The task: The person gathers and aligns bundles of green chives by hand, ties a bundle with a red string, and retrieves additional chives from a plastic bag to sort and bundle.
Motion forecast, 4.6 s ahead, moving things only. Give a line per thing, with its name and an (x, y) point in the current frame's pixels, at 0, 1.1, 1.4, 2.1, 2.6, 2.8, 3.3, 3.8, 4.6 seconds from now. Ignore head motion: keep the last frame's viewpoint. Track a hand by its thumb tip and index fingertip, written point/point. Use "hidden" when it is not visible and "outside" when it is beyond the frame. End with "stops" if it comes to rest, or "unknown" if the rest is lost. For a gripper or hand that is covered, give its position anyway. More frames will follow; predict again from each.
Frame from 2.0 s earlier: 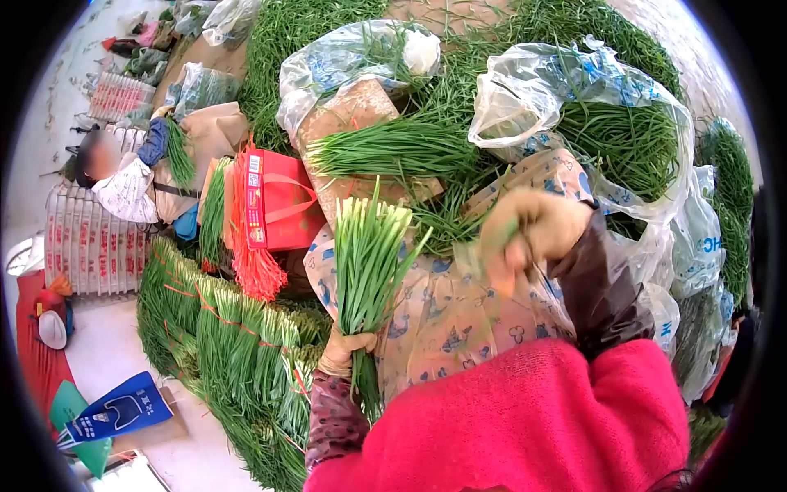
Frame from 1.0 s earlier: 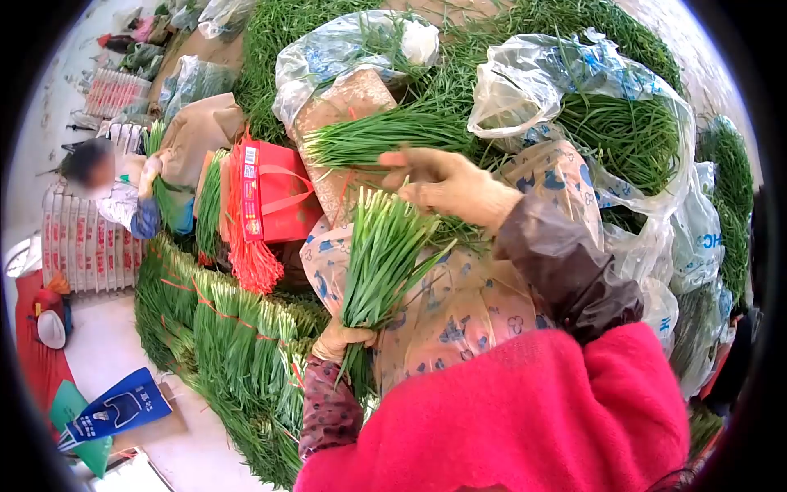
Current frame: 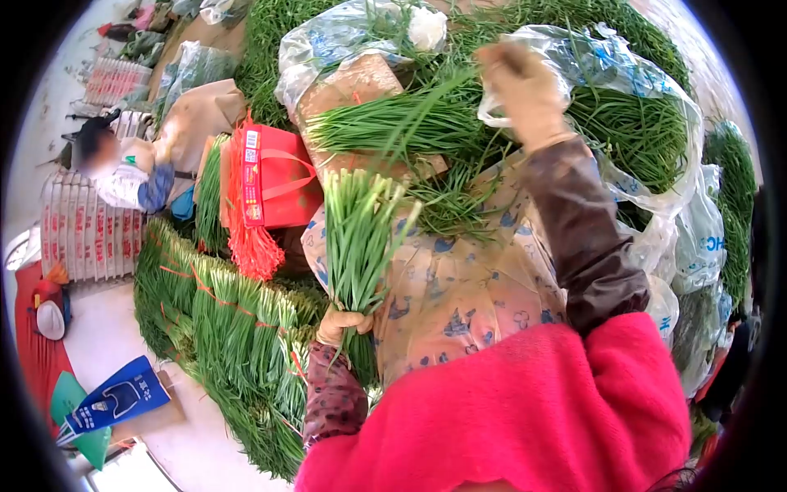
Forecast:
bunch of green chives: (359, 252) (347, 247) (374, 252) (379, 251) (337, 247) (337, 245) (353, 242) (359, 247) (426, 269)
left hand: (362, 323)/(378, 287) (361, 314)/(373, 281) (371, 324)/(391, 287) (371, 321)/(388, 281) (350, 301)/(361, 275) (356, 292)/(363, 268) (368, 296)/(375, 270) (372, 307)/(375, 268) (423, 319)/(433, 240)
right hand: (479, 60)/(483, 55) (485, 138)/(449, 122) (404, 215)/(385, 168) (414, 137)/(408, 136) (430, 221)/(429, 209) (358, 258)/(367, 249) (406, 328)/(418, 328) (460, 162)/(450, 171) (444, 148)/(394, 186)

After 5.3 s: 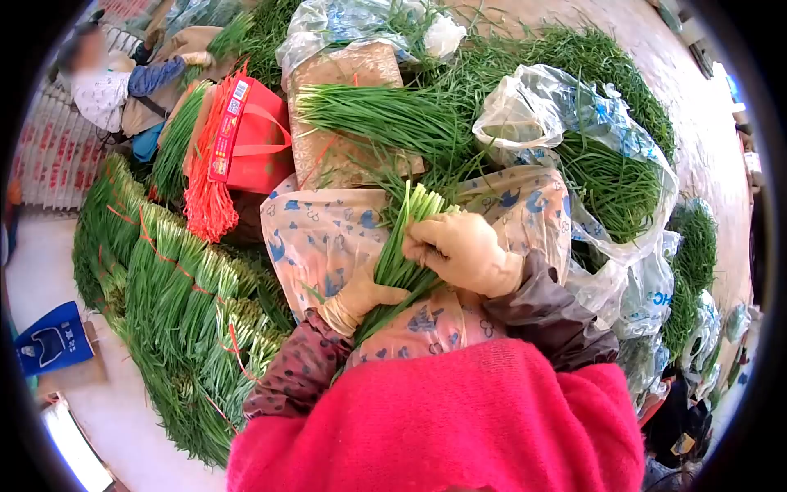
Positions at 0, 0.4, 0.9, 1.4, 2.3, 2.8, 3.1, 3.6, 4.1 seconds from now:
bunch of green chives: (400, 261) (402, 260) (416, 270) (652, 78) (401, 166) (302, 177) (305, 189) (304, 204) (312, 197)
left hand: (409, 296)/(416, 256) (396, 308)/(401, 254) (406, 291)/(408, 271) (383, 278)/(381, 275) (393, 115)/(392, 65) (240, 134)/(237, 95) (228, 155)/(224, 112) (229, 180)/(220, 137) (249, 159)/(242, 132)
right hand: (414, 255)/(415, 247) (508, 246)/(492, 198) (413, 251)/(404, 224) unknown

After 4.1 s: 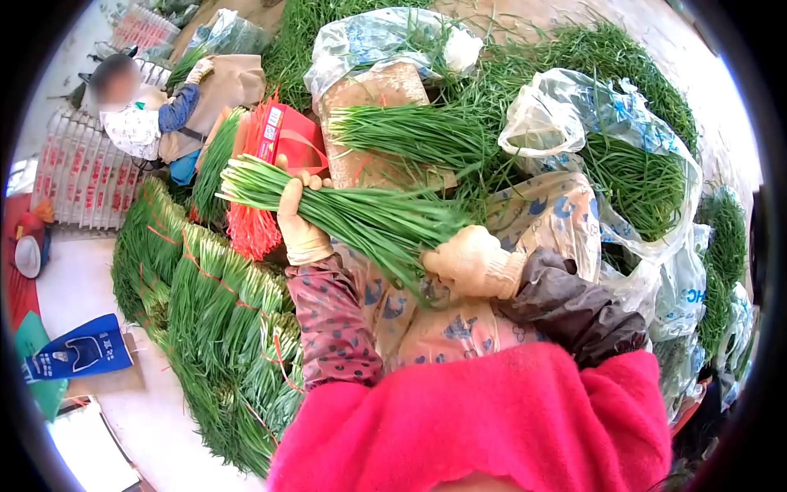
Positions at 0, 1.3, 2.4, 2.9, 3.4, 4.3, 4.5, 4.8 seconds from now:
bunch of green chives: (350, 215) (492, 219) (386, 139) (409, 170) hidden hidden hidden hidden
bunch of green chives: hidden hidden hidden hidden hidden hidden (663, 164) (642, 153)
left hand: (290, 183)/(280, 159) (384, 206)/(359, 195) (377, 145)/(383, 152) (383, 146)/(378, 161) (383, 151)/(378, 159) (442, 180)/(420, 156) (488, 168)/(480, 134) (641, 200)/(630, 214)
right hand: (445, 274)/(447, 262) (490, 220)/(488, 228) (376, 159)/(389, 166) (499, 219)/(501, 196) (665, 202)/(679, 182) (673, 188)/(673, 165) (680, 179)/(678, 153) (662, 185)/(665, 175)

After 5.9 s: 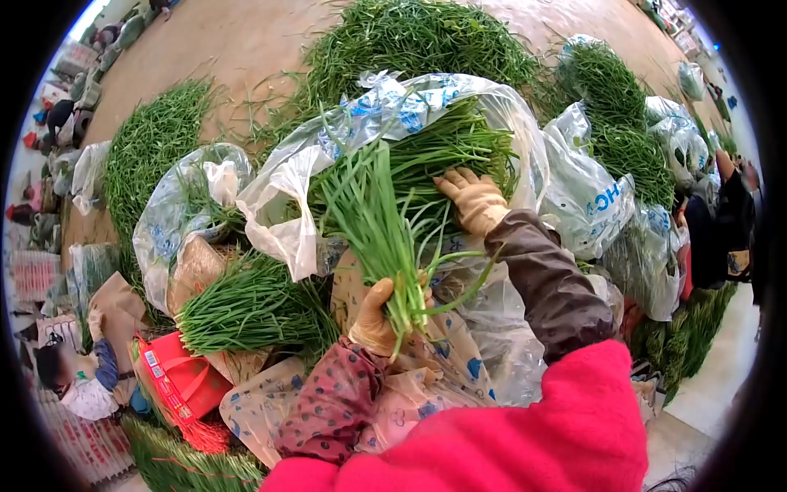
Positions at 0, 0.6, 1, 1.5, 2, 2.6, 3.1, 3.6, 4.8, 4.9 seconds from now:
bunch of green chives: (379, 234) (414, 275) (415, 265) (378, 251) (382, 286) (399, 150) (383, 120) (393, 132) (367, 330) (353, 326)
left hand: (383, 280)/(413, 261) (435, 334)/(459, 320) (475, 367)/(482, 348) (418, 290)/(422, 280) (384, 325)/(416, 319) (430, 260)/(428, 211) (443, 195)/(424, 140) (453, 227)/(416, 155) (381, 361)/(414, 333) (378, 367)/(397, 339)
right hand: (461, 201)/(440, 177) (493, 247)/(486, 238) (434, 336)/(433, 299) (402, 358)/(420, 301) (453, 186)/(447, 160) (453, 282)/(426, 204) (427, 197)/(415, 114) (408, 180)/(421, 132) (405, 467)/(375, 467) (409, 407)/(398, 383)

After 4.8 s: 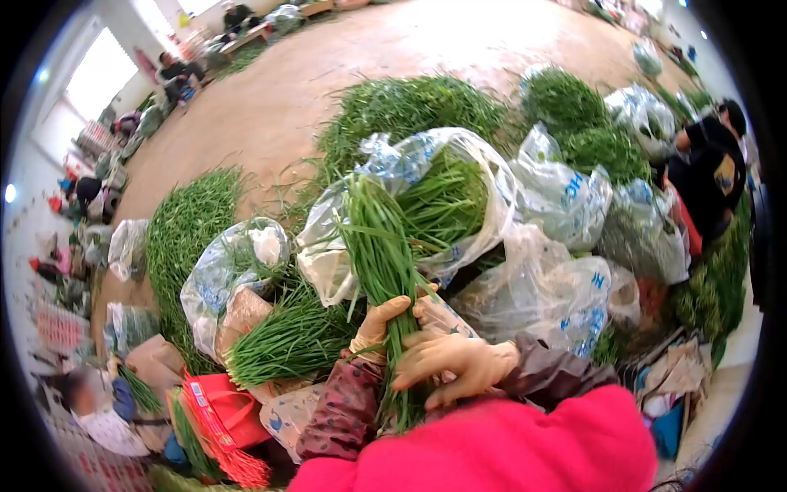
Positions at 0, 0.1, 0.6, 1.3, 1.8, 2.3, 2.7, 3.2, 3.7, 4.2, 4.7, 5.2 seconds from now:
bunch of green chives: (390, 280) (380, 276) (389, 320) (413, 331) (394, 355) (397, 367) (394, 364) (368, 358) (339, 368) (296, 379) (307, 374) (297, 375)
left hand: (402, 297)/(424, 286) (400, 302)/(412, 289) (397, 369)/(390, 333) (391, 387)/(385, 347) (364, 385)/(371, 349) (362, 414)/(363, 392) (367, 413)/(364, 378) (362, 409)/(351, 386) (352, 431)/(348, 409) (328, 431)/(329, 407) (335, 420)/(333, 400) (324, 424)/(333, 402)
right hand: (434, 388)/(406, 379) (431, 342)/(419, 323) (442, 238)/(435, 226) (491, 196)/(477, 199) (399, 349)/(369, 333) (460, 344)/(443, 322) (455, 266)/(440, 256) (393, 322)/(397, 297) (331, 244)/(331, 248) (282, 309)/(276, 289) (324, 338)/(300, 306) (338, 304)/(330, 288)

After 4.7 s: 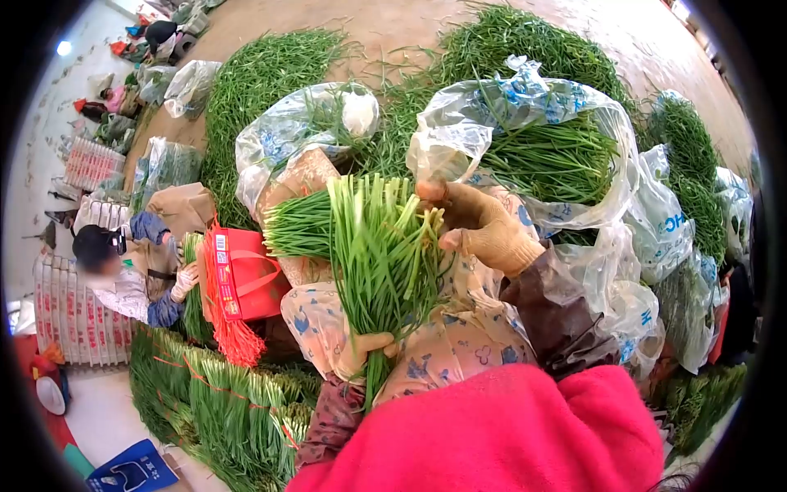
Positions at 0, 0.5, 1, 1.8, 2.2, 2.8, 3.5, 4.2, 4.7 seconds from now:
bunch of green chives: (379, 271) (370, 269) (369, 265) (342, 257) (341, 273) (371, 290) (362, 312) (367, 298) (403, 318)
left hand: (391, 337)/(396, 312) (381, 341)/(398, 316) (395, 337)/(398, 314) (379, 320)/(354, 292) (358, 343)/(353, 321) (370, 360)/(365, 330) (358, 373)/(358, 347) (371, 367)/(356, 334) (314, 413)/(322, 367)
right hand: (443, 242)/(424, 191) (464, 207)/(459, 185) (426, 236)/(425, 219) (401, 242)/(413, 238) (534, 338)/(539, 346) (433, 271)/(418, 245) (431, 279)/(429, 259) (426, 220)/(389, 240) (423, 215)/(375, 246)

